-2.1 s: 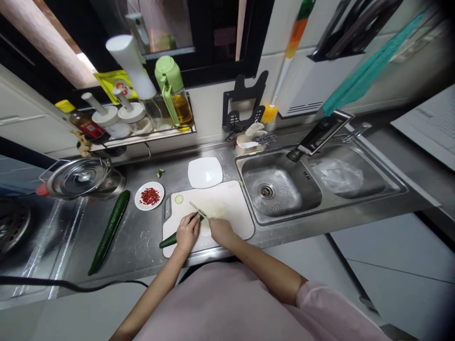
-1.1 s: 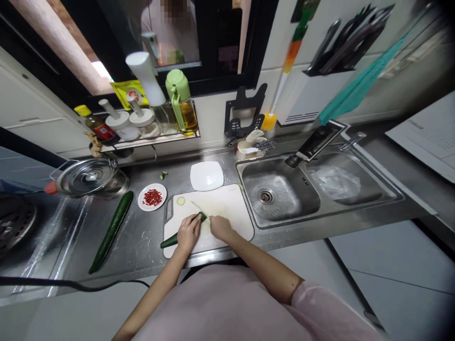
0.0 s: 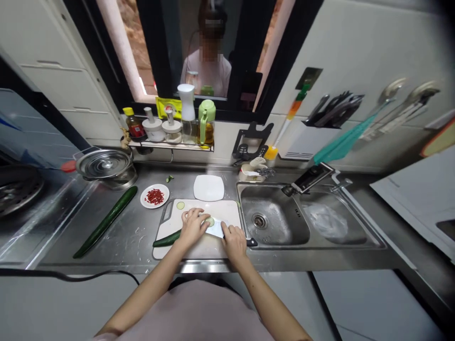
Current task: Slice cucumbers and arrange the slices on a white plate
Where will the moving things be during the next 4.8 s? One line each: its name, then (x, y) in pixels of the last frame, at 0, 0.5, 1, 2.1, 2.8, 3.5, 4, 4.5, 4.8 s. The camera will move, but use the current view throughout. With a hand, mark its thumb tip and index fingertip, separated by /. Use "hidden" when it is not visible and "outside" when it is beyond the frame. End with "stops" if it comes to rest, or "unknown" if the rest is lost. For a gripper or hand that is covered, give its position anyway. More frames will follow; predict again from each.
kitchen knife with black handle: (225, 232) (227, 234) (228, 232) (225, 227) (207, 229) (205, 230) (204, 229) stops
thin cucumber slice: (210, 221) (195, 211) (185, 205) stops
left hand: (208, 221)/(210, 217) (189, 210)/(192, 210) (179, 203)/(181, 201) (185, 209)/(186, 207) (194, 224)/(197, 220) stops
right hand: (223, 236)/(222, 222) (232, 241)/(229, 230) (233, 239)/(231, 229) (228, 230)/(227, 230) (212, 235)/(212, 235) (212, 238)/(209, 238) (212, 239)/(208, 238) stops

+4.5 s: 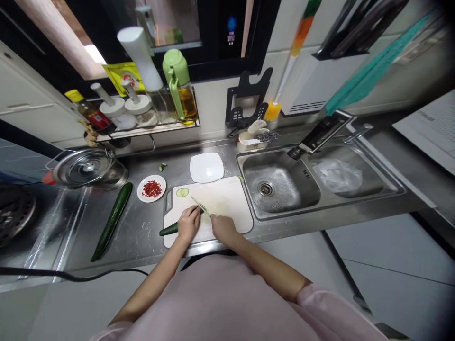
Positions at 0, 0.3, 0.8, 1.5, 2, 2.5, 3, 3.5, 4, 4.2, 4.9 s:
kitchen knife with black handle: (207, 212) (207, 212) (206, 211) (206, 210) (206, 209) (207, 210) (224, 212) (230, 214) (233, 217) (235, 214) (239, 213)
thin cucumber slice: hidden hidden hidden hidden hidden hidden (211, 204) (213, 207) (212, 206) (199, 198) (190, 191)
left hand: (198, 213)/(201, 208) (198, 213)/(202, 208) (199, 213)/(202, 208) (199, 213)/(202, 208) (199, 213)/(202, 208) (199, 213)/(202, 207) (195, 212)/(194, 208) (210, 207)/(210, 202) (209, 207)/(209, 206) (197, 198)/(197, 198) (184, 192)/(183, 189)
right hand: (217, 223)/(213, 221) (216, 222)/(212, 221) (215, 222)/(213, 220) (215, 222)/(213, 220) (215, 220)/(211, 220) (215, 219)/(211, 219) (228, 215)/(225, 206) (232, 219)/(228, 205) (237, 222)/(233, 209) (241, 220)/(239, 208) (244, 219)/(242, 208)

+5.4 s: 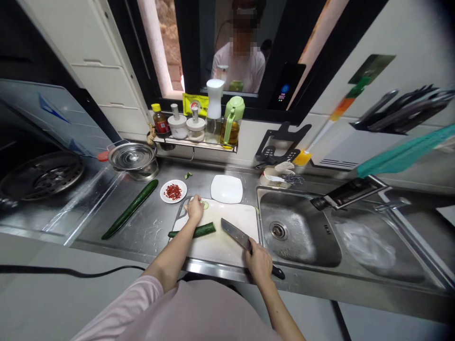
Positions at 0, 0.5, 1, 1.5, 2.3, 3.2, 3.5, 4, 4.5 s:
kitchen knife with black handle: (246, 242) (245, 242) (246, 231) (223, 237) (219, 236) (217, 233) stops
left hand: (201, 204)/(201, 200) (200, 200)/(200, 200) (207, 229)/(208, 226) (209, 230)/(212, 225) stops
right hand: (251, 251)/(250, 239) (249, 249)/(249, 239) (245, 232)/(241, 239) (227, 243)/(226, 242) (224, 249)/(222, 247) (223, 248)/(220, 246) stops

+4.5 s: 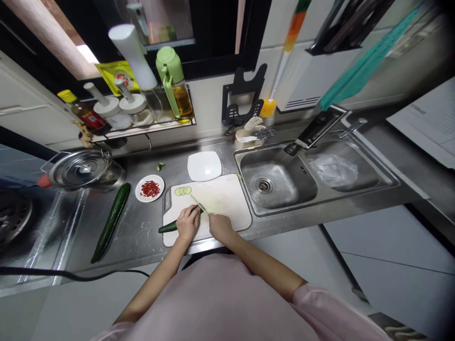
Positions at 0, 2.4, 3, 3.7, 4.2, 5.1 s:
kitchen knife with black handle: (205, 210) (206, 209) (220, 203) (227, 206) (237, 204) (237, 205)
thin cucumber slice: hidden hidden (209, 195) (213, 202) (197, 194) (192, 190)
left hand: (198, 212)/(200, 209) (198, 213)/(201, 208) (195, 210)/(193, 204) (209, 202)/(211, 199) (193, 195)/(195, 193) (186, 190)/(187, 187)
right hand: (213, 222)/(211, 221) (213, 219)/(211, 218) (224, 209)/(222, 197) (228, 214)/(225, 199) (241, 211)/(241, 200) (240, 212)/(241, 200)

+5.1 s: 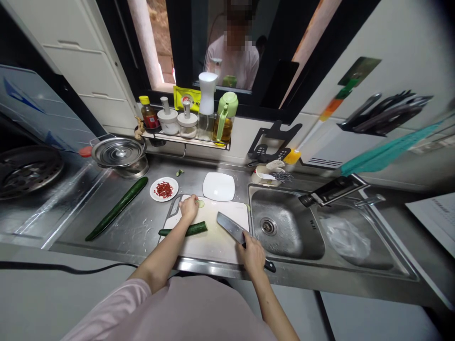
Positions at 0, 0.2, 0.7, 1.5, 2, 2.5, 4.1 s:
kitchen knife with black handle: (240, 235) (241, 235) (238, 236) (223, 238) (214, 233) (212, 234) (208, 230)
left hand: (196, 202)/(198, 200) (197, 202)/(197, 202) (195, 206)/(197, 205) (200, 228)/(204, 224) stops
right hand: (242, 243)/(245, 232) (242, 243)/(245, 232) (240, 244)/(242, 234) (225, 239)/(222, 241) (218, 241)/(217, 243) (216, 244)/(215, 246) (214, 244)/(210, 243)

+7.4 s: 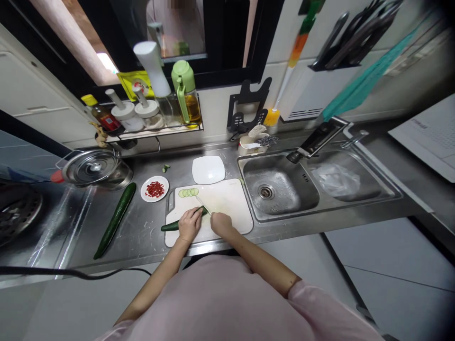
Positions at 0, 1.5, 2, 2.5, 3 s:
kitchen knife with black handle: (209, 211) (233, 211) (240, 209) stops
thin cucumber slice: hidden (219, 208) (217, 202) (204, 195) (199, 192)
left hand: (200, 214)/(202, 209) (218, 206)/(219, 204) (214, 201)/(215, 202) (201, 194)/(202, 194) (196, 190)/(196, 191)
right hand: (214, 218)/(213, 219) (234, 217)/(232, 203) (244, 215)/(242, 202) (248, 213)/(247, 202) (247, 214)/(247, 203)

